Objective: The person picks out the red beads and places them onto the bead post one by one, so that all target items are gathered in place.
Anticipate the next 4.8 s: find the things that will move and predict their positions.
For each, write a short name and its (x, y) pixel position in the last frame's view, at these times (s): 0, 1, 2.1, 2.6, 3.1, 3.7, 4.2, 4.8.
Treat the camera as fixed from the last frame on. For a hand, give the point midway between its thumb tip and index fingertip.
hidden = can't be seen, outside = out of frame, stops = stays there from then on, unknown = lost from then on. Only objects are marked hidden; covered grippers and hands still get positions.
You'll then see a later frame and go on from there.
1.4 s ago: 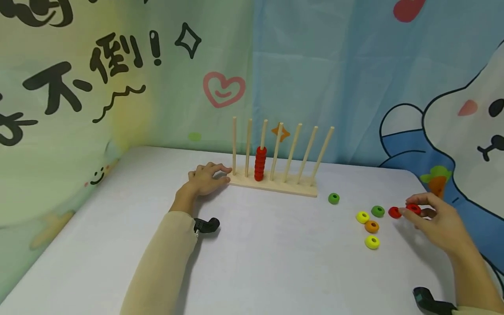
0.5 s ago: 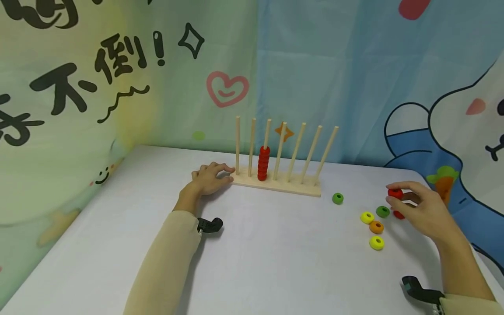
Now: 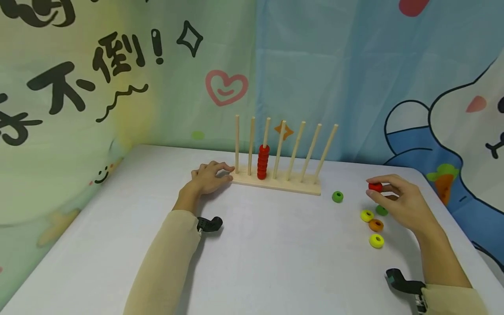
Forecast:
red wooden bead: (376, 187) (351, 175) (321, 171) (306, 164) (295, 155) (278, 141) (273, 125) (271, 118)
right hand: (370, 186) (345, 176) (318, 173) (305, 166) (294, 157) (279, 143) (276, 127) (272, 119)

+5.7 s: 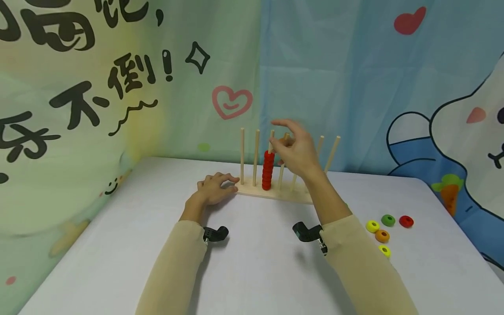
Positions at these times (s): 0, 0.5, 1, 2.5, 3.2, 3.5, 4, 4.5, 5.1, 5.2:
right hand: (275, 133) (284, 144) (294, 159) (326, 183) (356, 188) (370, 189) (384, 192) (397, 200) (402, 216) (403, 218)

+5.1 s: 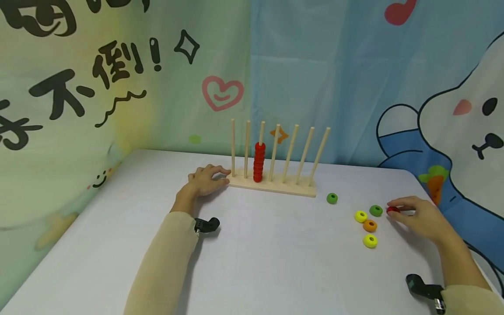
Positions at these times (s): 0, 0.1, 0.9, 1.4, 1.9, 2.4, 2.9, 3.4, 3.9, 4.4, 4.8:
red wooden bead: (392, 211) (393, 210) (390, 201) (375, 193) (356, 185) (324, 179) (302, 172) (287, 163) (272, 151) (267, 143) (265, 133)
right hand: (390, 207) (391, 209) (386, 200) (373, 192) (354, 185) (324, 180) (304, 173) (288, 165) (274, 154) (270, 147) (269, 136)

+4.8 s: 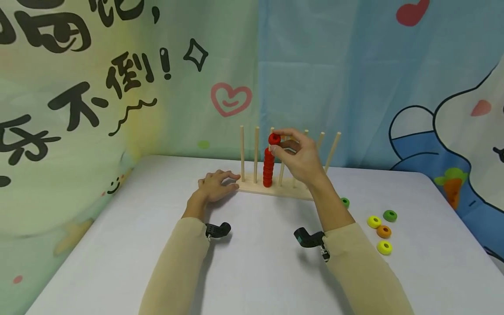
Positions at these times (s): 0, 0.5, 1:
red wooden bead: (274, 139) (274, 131) (273, 127)
right hand: (278, 142) (276, 132) (277, 128)

